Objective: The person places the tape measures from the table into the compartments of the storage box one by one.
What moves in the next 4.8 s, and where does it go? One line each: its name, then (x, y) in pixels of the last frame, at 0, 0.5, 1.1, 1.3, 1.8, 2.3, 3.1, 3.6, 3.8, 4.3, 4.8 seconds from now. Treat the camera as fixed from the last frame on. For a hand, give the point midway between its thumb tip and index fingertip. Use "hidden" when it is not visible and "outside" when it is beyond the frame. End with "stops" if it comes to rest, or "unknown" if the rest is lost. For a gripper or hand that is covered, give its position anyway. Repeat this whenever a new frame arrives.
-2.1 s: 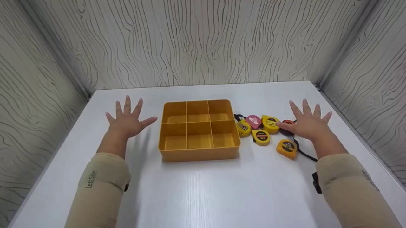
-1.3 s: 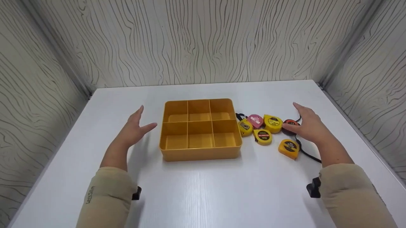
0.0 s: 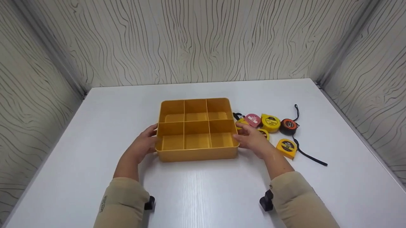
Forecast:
orange-yellow tape measure with black label: (287, 148) (287, 148) (287, 148) (287, 148) (287, 148) (287, 148) (285, 147) (286, 145) (287, 142) (287, 135) (283, 131)
right hand: (238, 135) (240, 136) (251, 132) (261, 128) (286, 130) (294, 140) (289, 152) (290, 150) (291, 146) (292, 140) (288, 134)

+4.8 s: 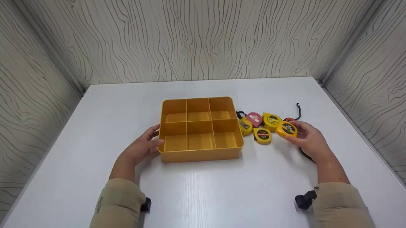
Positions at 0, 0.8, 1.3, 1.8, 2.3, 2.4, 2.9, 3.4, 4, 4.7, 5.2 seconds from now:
orange-yellow tape measure with black label: (287, 130) (260, 108) (238, 106) (229, 109) (225, 110) (225, 111) (224, 111) (225, 111) (220, 116) stops
right hand: (290, 134) (264, 112) (243, 111) (233, 113) (230, 114) (230, 115) (230, 114) (231, 114) (232, 114) (243, 107) (261, 112)

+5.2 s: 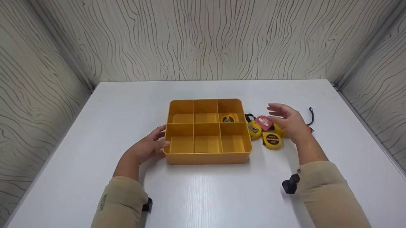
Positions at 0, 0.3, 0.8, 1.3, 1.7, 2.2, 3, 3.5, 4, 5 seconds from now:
yellow tape measure with black and red label: (272, 141) (272, 141) (272, 141) (272, 141) (272, 141) (270, 143) (270, 143) (270, 142) (270, 140) (266, 126)
right hand: (271, 116) (279, 122) (282, 132) (281, 139) (280, 141) (278, 142) (274, 144) (274, 145) (274, 143) (270, 131)

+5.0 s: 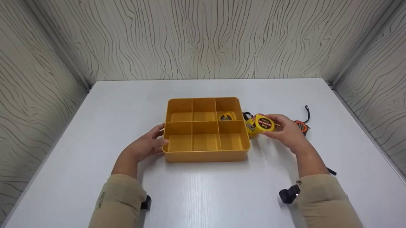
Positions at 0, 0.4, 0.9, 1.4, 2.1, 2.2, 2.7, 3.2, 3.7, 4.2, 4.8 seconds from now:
yellow tape measure with black and red label: (264, 124) (255, 126) (243, 130) (234, 133) (231, 139) (231, 140) (230, 140) (230, 145) stops
right hand: (267, 129) (259, 131) (248, 135) (238, 139) (236, 144) (236, 144) (235, 144) (235, 144) (237, 142) (239, 132) (260, 121)

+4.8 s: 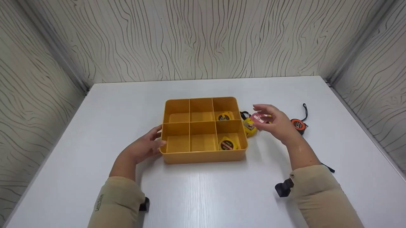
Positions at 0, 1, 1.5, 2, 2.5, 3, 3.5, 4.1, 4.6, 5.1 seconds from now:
yellow tape measure with metal clip and black strap: (250, 127) (249, 126) (249, 127) (251, 131) (250, 132) (251, 130) (254, 125) (259, 110) (262, 90) (252, 76)
right hand: (257, 120) (254, 127) (252, 130) (253, 135) (253, 137) (255, 137) (261, 131) (266, 115) (269, 96) (261, 83)

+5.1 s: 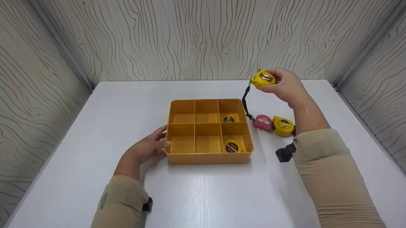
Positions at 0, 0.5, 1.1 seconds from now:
yellow tape measure with metal clip and black strap: (263, 79) (241, 71) (224, 80)
right hand: (268, 85) (246, 76) (228, 85)

